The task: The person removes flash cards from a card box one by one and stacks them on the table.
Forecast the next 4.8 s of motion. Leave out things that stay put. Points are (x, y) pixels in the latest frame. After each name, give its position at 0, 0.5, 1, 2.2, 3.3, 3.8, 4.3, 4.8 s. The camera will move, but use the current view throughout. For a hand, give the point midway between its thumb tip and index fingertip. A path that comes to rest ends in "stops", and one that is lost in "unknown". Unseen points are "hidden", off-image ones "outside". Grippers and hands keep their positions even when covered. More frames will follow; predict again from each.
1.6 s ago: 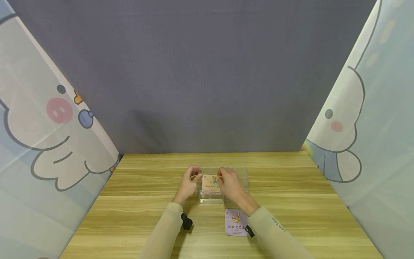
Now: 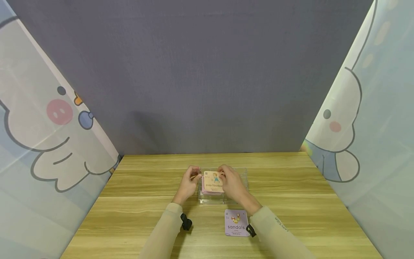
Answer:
cream "play football" flash card: (214, 181) (216, 182) (217, 182) (221, 186) (224, 189) (227, 192) (229, 195) (231, 197)
right hand: (218, 177) (220, 176) (222, 175) (226, 179) (230, 183) (233, 186) (236, 189) (237, 191)

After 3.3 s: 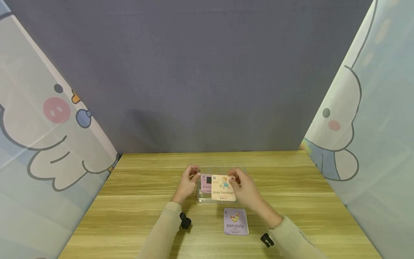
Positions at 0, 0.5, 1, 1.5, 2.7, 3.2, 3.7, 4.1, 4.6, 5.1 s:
cream "play football" flash card: (223, 188) (225, 191) (228, 193) (230, 196) (233, 200) (234, 203) (235, 206) (235, 209) (235, 213) (235, 215)
right hand: (229, 182) (232, 185) (234, 187) (236, 190) (239, 195) (240, 198) (240, 201) (240, 204) (240, 207) (239, 210)

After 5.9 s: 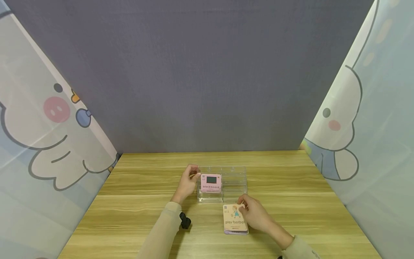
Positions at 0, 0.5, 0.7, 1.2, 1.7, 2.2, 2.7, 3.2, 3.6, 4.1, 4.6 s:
right hand: (239, 212) (240, 214) (240, 214) (239, 217) (239, 217) (240, 213) (236, 207) (233, 198) (229, 190) (226, 185) (222, 182)

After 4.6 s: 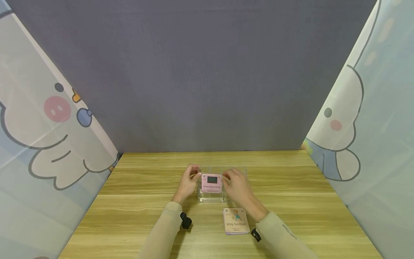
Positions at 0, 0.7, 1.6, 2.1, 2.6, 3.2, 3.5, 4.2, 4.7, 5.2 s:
right hand: (222, 182) (219, 180) (216, 180) (216, 181) (216, 182) (216, 181) (217, 179) (218, 175) (219, 173) (221, 173)

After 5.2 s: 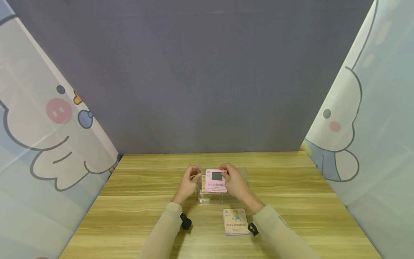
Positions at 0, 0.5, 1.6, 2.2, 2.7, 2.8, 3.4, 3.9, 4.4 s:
pink "blackboard" flash card: (216, 181) (218, 181) (221, 187) (223, 192) (225, 196) (226, 197) (230, 201) (232, 203) (233, 206)
right hand: (221, 174) (223, 174) (226, 180) (228, 186) (230, 189) (231, 190) (235, 194) (237, 197) (238, 200)

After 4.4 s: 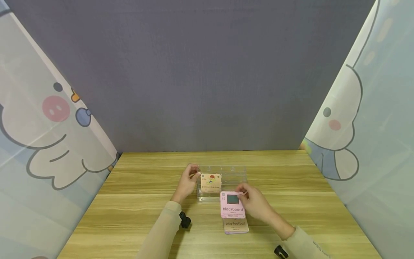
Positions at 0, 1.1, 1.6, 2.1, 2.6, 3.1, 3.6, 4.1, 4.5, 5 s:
pink "blackboard" flash card: (233, 205) (235, 211) (235, 214) (235, 217) stops
right hand: (237, 199) (239, 204) (240, 209) (239, 212) (239, 213) (238, 214) (238, 218) (238, 212) (235, 206) (232, 199)

